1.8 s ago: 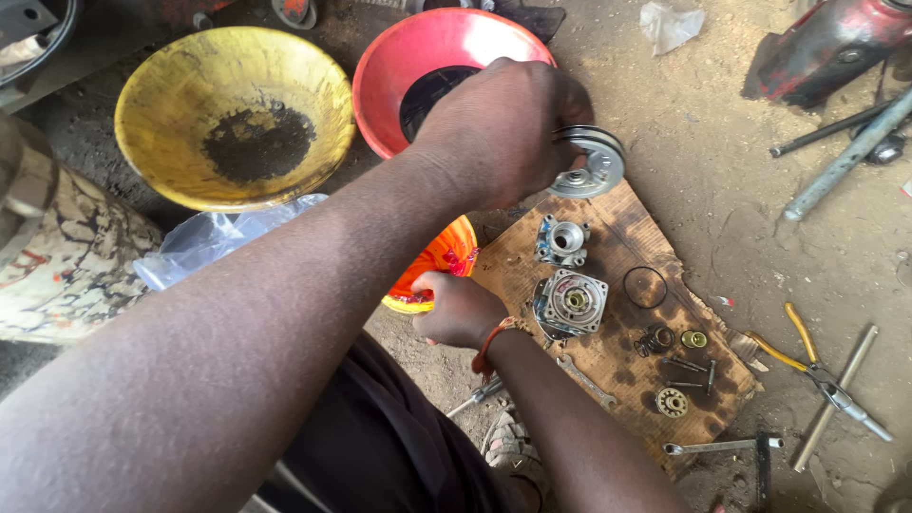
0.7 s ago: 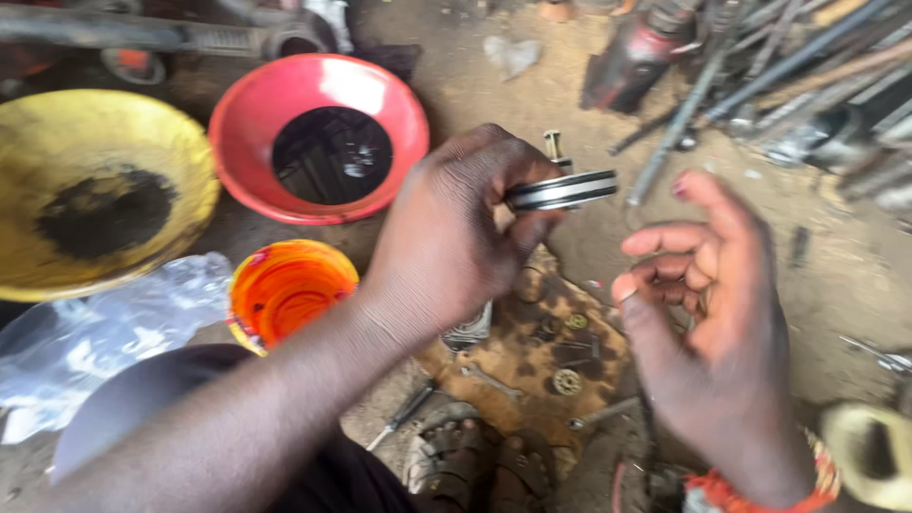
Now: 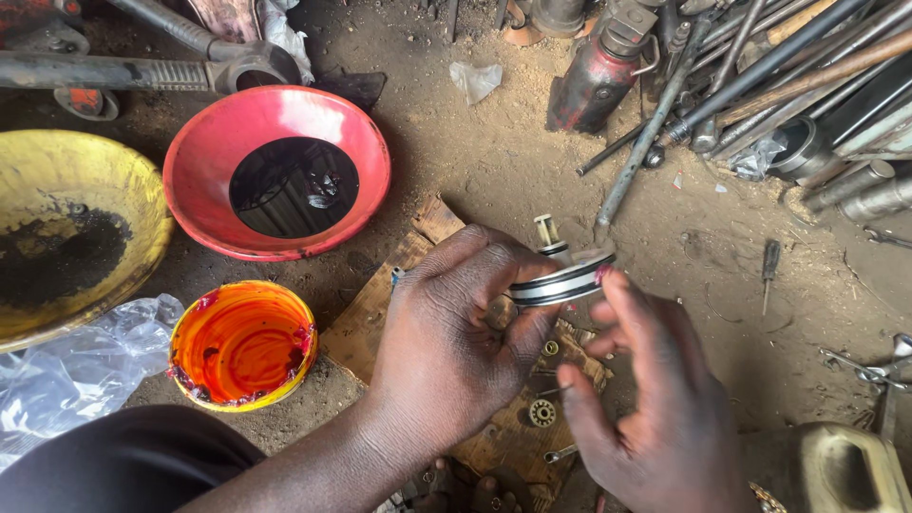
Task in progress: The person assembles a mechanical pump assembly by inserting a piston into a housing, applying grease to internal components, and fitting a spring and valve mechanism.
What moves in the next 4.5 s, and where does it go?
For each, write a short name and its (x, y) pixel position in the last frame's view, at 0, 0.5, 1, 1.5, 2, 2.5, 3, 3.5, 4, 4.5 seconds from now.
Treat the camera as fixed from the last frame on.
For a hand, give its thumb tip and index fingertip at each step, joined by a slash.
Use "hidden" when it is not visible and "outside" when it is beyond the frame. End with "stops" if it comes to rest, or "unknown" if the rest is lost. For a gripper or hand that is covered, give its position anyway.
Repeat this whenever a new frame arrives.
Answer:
metal piston with black seals and stem: (561, 279) (563, 278) (560, 281) (568, 280) (572, 279) (578, 283) (548, 291) (547, 290) (539, 293) (419, 117)
left hand: (549, 317)/(546, 273) (542, 321)/(540, 274) (544, 320)/(544, 274) (555, 317)/(544, 280) (561, 316)/(544, 281) (556, 325)/(538, 284) (536, 333)/(518, 306) (533, 327)/(516, 298) (535, 325)/(512, 300) (420, 170)/(372, 169)
right hand: (568, 374)/(620, 274) (579, 352)/(633, 241) (545, 387)/(591, 296) (595, 392)/(675, 264) (576, 402)/(648, 267) (651, 337)/(626, 238) (566, 359)/(588, 267) (591, 354)/(599, 252) (585, 362)/(592, 253) (421, 413)/(411, 367)

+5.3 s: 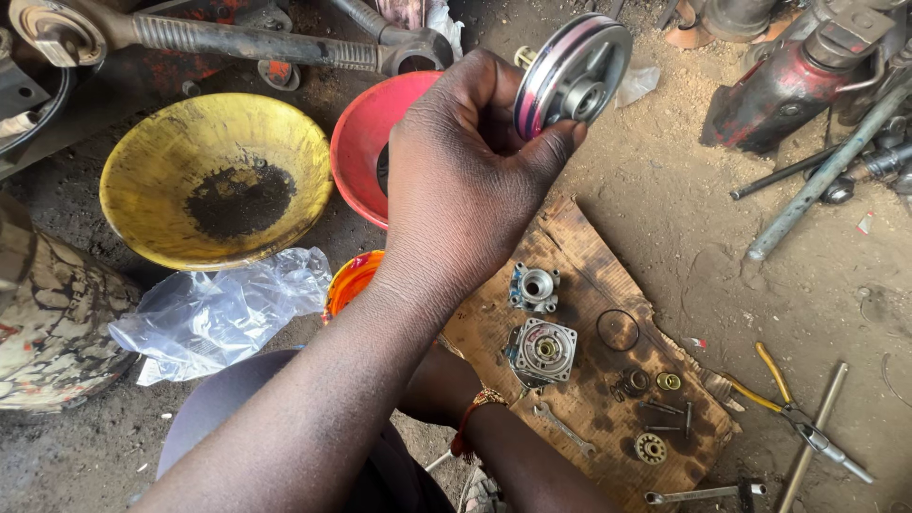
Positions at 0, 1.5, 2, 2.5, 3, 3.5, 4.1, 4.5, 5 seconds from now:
metal piston with black seals and stem: (573, 78) (753, 310) (754, 298) (730, 306) (736, 308) (724, 306) (728, 303) (738, 306) (705, 311)
left hand: (576, 133)/(526, 125) (697, 352)/(691, 308) (707, 347)/(706, 292) (701, 348)/(690, 295) (716, 353)/(692, 303) (704, 343)/(676, 312) (726, 337)/(689, 314) (724, 334)/(707, 296) (699, 350)/(712, 300)
right hand: (375, 384)/(387, 369) (679, 413)/(750, 300) (771, 373)/(822, 276) (716, 401)/(803, 279) (757, 394)/(786, 274) (747, 417)/(799, 282) (828, 458)/(822, 318) outside/(789, 285) (699, 421)/(727, 308)

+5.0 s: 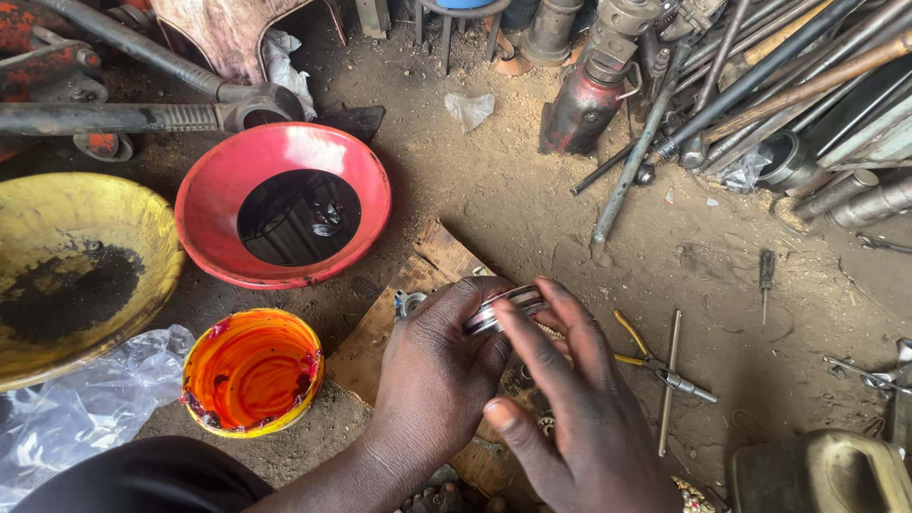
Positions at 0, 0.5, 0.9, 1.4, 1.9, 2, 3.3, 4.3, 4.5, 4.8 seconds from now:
metal piston with black seals and stem: (502, 309) (495, 312) (497, 309) (497, 307) (485, 312) (488, 310) hidden (512, 409) stops
metal housing with round bore and side ports: (410, 304) (410, 304) (410, 304) (410, 304) (410, 304) (410, 304) (410, 304) (410, 304) (429, 313) (424, 321)
left hand: (504, 342)/(505, 299) (505, 340)/(501, 307) (506, 335)/(489, 307) (504, 335)/(487, 310) (497, 339)/(485, 294) (494, 334)/(490, 296) (505, 427)/(504, 424) (447, 304)/(451, 284) (415, 321)/(430, 294) (420, 314)/(431, 303)
right hand: (499, 403)/(512, 303) (530, 391)/(537, 296) (555, 346)/(535, 291) (552, 350)/(538, 284) (507, 384)/(525, 285) (518, 374)/(529, 280) (720, 275)/(654, 266) (709, 275)/(643, 266) (711, 282)/(648, 269) (700, 280)/(648, 267)

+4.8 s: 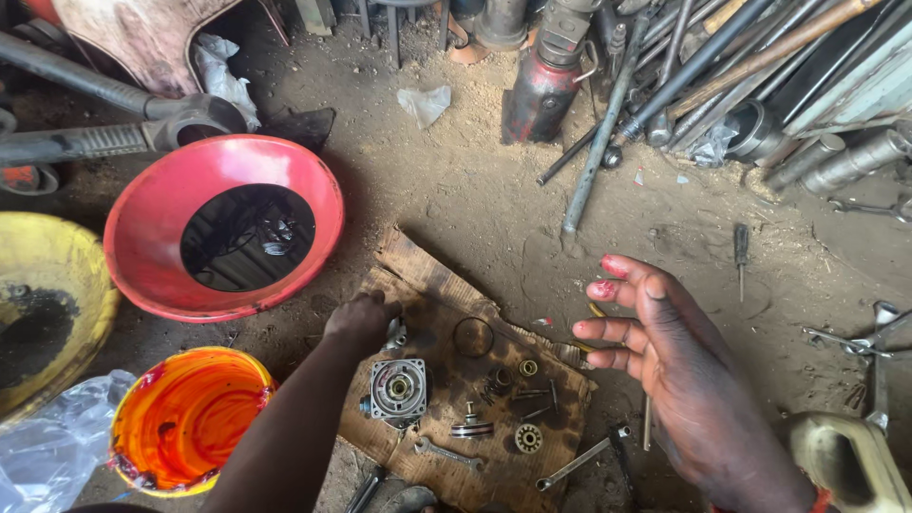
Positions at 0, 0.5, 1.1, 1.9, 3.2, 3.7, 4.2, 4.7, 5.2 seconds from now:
metal housing with round bore and side ports: (392, 335) (480, 232) (614, 341) (606, 335) (588, 325) hidden (331, 494) (331, 454) outside
square metal valve body with brass center: (398, 389) (398, 389) (398, 389) (415, 367) (377, 336) stops
left hand: (389, 327)/(400, 314) (434, 229)/(461, 220) (496, 320)/(482, 290) (409, 398)/(421, 330) (489, 267)/(498, 271) (390, 309)/(464, 311) (445, 300)/(460, 287) (459, 313)/(459, 296) (179, 182)/(234, 165)
right hand: (657, 285)/(607, 270) (568, 325)/(626, 237) (560, 350)/(695, 213) (562, 352)/(678, 216) (603, 308)/(688, 264) (473, 419)/(569, 290) (504, 418)/(492, 354) (456, 472)/(450, 382) (353, 501)/(338, 454)

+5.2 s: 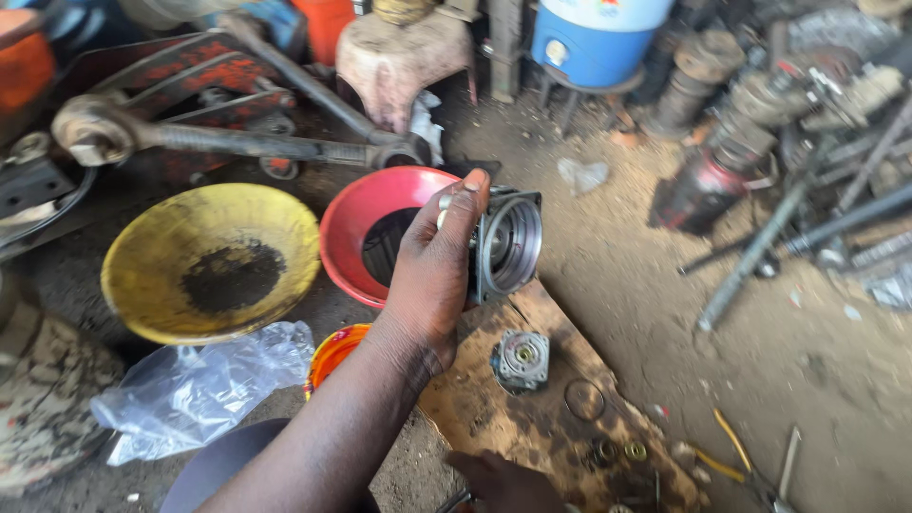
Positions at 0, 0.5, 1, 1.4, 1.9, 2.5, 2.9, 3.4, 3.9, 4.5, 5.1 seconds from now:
metal housing with round bore and side ports: (499, 245) (469, 236) (488, 248) (558, 306) (568, 288) (576, 301) (567, 292) (530, 254) (534, 261) (607, 352) (611, 367)
left hand: (466, 192)/(488, 185) (443, 182)/(466, 190) (463, 195)/(485, 204) (546, 250)/(565, 259) (547, 226)/(567, 245) (557, 235)/(578, 259) (543, 229)/(569, 250) (493, 188)/(521, 190) (503, 202)/(531, 216) (619, 305)/(622, 297) (612, 320)/(615, 311)
right hand: (457, 505)/(451, 455) (385, 451)/(383, 437) (412, 457)/(399, 435) (586, 436)/(566, 437) (589, 444)/(572, 445) (598, 454)/(579, 434) (594, 454)/(583, 418) (416, 417)/(461, 397) (430, 409)/(448, 387) (652, 480)/(653, 398) (565, 461)/(566, 388)

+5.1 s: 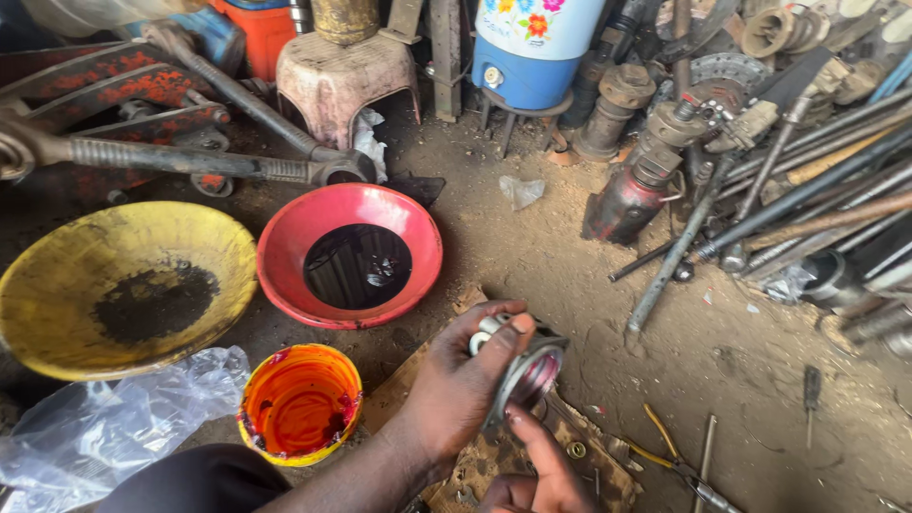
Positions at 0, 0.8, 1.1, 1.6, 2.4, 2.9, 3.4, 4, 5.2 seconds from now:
metal housing with round bore and side ports: (522, 369) (542, 399) (549, 383) (552, 387) (585, 389) (585, 389) (569, 369) (542, 456) hidden
left hand: (518, 326)/(525, 318) (560, 352)/(553, 359) (566, 349)/(557, 345) (545, 339)/(559, 337) (624, 505)/(530, 296) (627, 497)/(529, 272) (605, 440)/(546, 281) (543, 503)/(558, 408) outside/(522, 443)
right hand: (491, 465)/(494, 395) (585, 458)/(572, 389) (544, 471)/(546, 410) (541, 511)/(527, 433) (559, 472)/(535, 433) (596, 468)/(598, 419) (697, 495)/(594, 410) (648, 453)/(657, 370) (625, 468)/(627, 384)

